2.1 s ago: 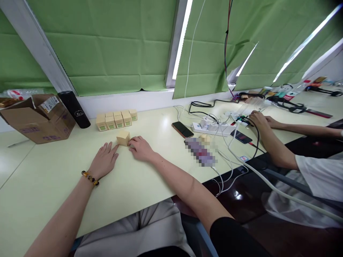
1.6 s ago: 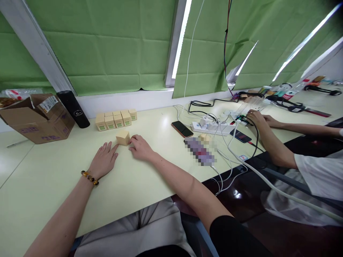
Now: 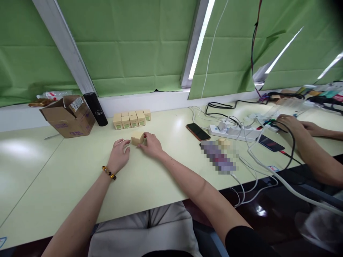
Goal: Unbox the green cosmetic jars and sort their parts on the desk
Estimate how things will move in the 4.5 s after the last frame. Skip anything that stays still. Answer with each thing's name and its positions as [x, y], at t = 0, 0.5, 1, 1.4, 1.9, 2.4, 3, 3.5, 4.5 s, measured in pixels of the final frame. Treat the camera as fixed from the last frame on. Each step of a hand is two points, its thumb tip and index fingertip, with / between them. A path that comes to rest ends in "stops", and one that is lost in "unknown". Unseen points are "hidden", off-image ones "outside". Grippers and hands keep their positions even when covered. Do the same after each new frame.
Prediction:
small pale yellow carton: [137, 139] [132, 143] [129, 140] [132, 141] [134, 142] [135, 142] [135, 144] [135, 144] [134, 140]
left hand: [128, 148]/[131, 142] [132, 150]/[126, 139] [132, 144]/[124, 136] [130, 146]/[128, 136] [129, 147]/[131, 138] [130, 147]/[133, 139] [131, 149]/[135, 140] [133, 149]/[133, 139] [131, 148]/[130, 133]
right hand: [138, 145]/[142, 135] [143, 145]/[141, 137] [140, 142]/[137, 136] [134, 145]/[135, 132] [137, 148]/[135, 132] [139, 148]/[136, 133] [139, 150]/[137, 133] [140, 147]/[139, 133] [142, 145]/[140, 146]

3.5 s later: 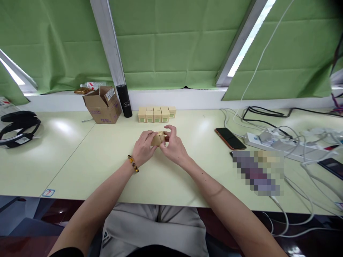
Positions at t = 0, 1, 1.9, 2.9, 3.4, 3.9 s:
small pale yellow carton: [158, 138] [159, 134] [158, 132] [151, 129] [163, 130] [163, 129]
green jar cap: hidden [155, 135] [167, 131] [164, 140] stops
clear cosmetic jar: hidden hidden [164, 133] [165, 144] hidden hidden
left hand: [155, 143]/[157, 133] [154, 141]/[156, 127] [150, 139]/[155, 127] [143, 129]/[148, 127] [150, 133]/[155, 127] [159, 140]/[153, 125]
right hand: [164, 142]/[164, 128] [166, 140]/[163, 141] [171, 129]/[174, 133] [167, 135]/[166, 132] [166, 133]/[162, 133] [164, 133]/[163, 133]

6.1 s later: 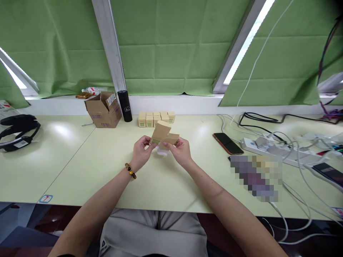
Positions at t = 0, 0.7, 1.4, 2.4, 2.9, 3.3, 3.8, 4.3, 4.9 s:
small pale yellow carton: [163, 134] [148, 132] [131, 136] stops
green jar cap: [165, 147] [165, 147] [165, 147] [166, 145] [162, 147] [159, 145] [147, 138] stops
clear cosmetic jar: hidden [166, 148] [166, 148] [170, 147] [164, 149] [162, 147] [164, 140] [168, 141] [168, 137]
left hand: [156, 143]/[154, 143] [138, 135]/[139, 137] [129, 135]/[126, 128] [152, 143]/[154, 137] [158, 144]/[158, 144] [154, 142]/[153, 144] [143, 134]/[142, 138] [146, 136]/[144, 140] [146, 137]/[144, 140]
right hand: [163, 142]/[163, 138] [176, 138]/[176, 134] [175, 139]/[174, 135] [163, 151]/[165, 144] [158, 153]/[159, 145] [158, 151]/[159, 144] [166, 144]/[168, 135] [173, 148]/[170, 145] [173, 137]/[170, 140]

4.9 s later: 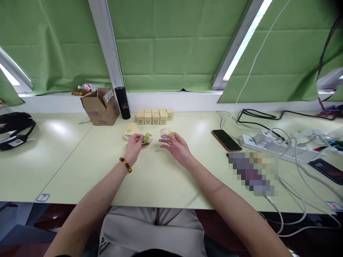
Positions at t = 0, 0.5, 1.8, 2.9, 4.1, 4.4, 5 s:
green jar cap: [146, 138] [147, 138] [147, 139] [153, 140] [160, 139] [160, 139] [154, 140]
clear cosmetic jar: [166, 134] [173, 131] [186, 134] stops
white inner cap liner: [151, 139] [151, 139] [151, 140] [157, 142] [160, 144] [161, 144] [158, 143]
left hand: [144, 134]/[143, 138] [144, 134]/[143, 138] [144, 135]/[143, 138] [152, 136]/[149, 139] [156, 145]/[159, 139] [156, 145]/[156, 136] [155, 143]/[157, 137]
right hand: [172, 134]/[169, 138] [186, 125]/[176, 136] [186, 136]/[188, 137] [157, 144]/[160, 139] [162, 144]/[164, 134] [161, 145]/[163, 135] [158, 146]/[156, 138]

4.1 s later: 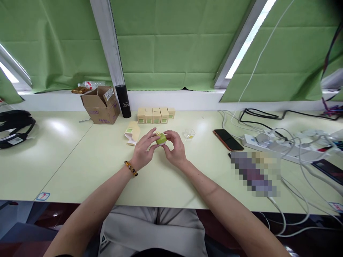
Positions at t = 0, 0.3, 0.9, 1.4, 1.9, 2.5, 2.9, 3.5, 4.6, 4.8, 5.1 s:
green jar cap: [161, 138] [161, 139] [155, 139] [154, 139] [153, 140] [155, 140] [151, 137] [152, 137] [161, 140] stops
white inner cap liner: [162, 143] [162, 144] [159, 142] [158, 142] [158, 141] [161, 139] [177, 130] [176, 135] stops
small gold cap ornament: [159, 133] [159, 133] hidden hidden hidden hidden hidden hidden [161, 142] [158, 142] [158, 140]
left hand: [157, 145]/[160, 138] [157, 144]/[158, 136] [156, 142]/[158, 136] [153, 141]/[158, 138] [153, 139]/[156, 146] [161, 144]/[159, 140] [154, 139]/[151, 133] [155, 142]/[152, 133] [156, 136]/[164, 148] [156, 137]/[163, 150] [156, 141]/[155, 136]
right hand: [163, 143]/[165, 133] [163, 144]/[165, 134] [159, 146]/[157, 137] [159, 144]/[156, 138] [158, 143]/[156, 139] [160, 140]/[158, 138] [176, 132]/[177, 128] [179, 138]/[176, 130] [160, 144]/[160, 134] [160, 146]/[159, 135] [158, 146]/[162, 137]

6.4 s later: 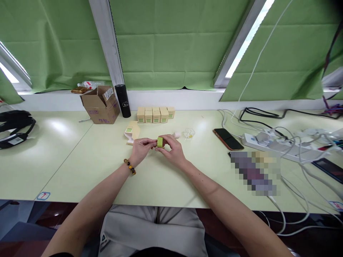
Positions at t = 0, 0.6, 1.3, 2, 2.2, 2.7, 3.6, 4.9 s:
green jar cap: [160, 142] [160, 141] [159, 143] [153, 137] [151, 134] [150, 133] stops
small gold cap ornament: [156, 142] hidden hidden [163, 142] [169, 135] [166, 139] [165, 137] hidden
left hand: [158, 143]/[157, 142] [159, 147]/[159, 134] [157, 147]/[159, 137] [150, 142]/[150, 133] [150, 141]/[148, 131] [152, 137]/[148, 132] [146, 132]/[148, 136] [144, 140]/[146, 141]
right hand: [156, 147]/[158, 138] [161, 147]/[160, 133] [163, 142]/[159, 143] [166, 141]/[164, 142] [173, 135]/[170, 137] [171, 137]/[167, 140] [175, 134]/[173, 136] [167, 141]/[164, 143]

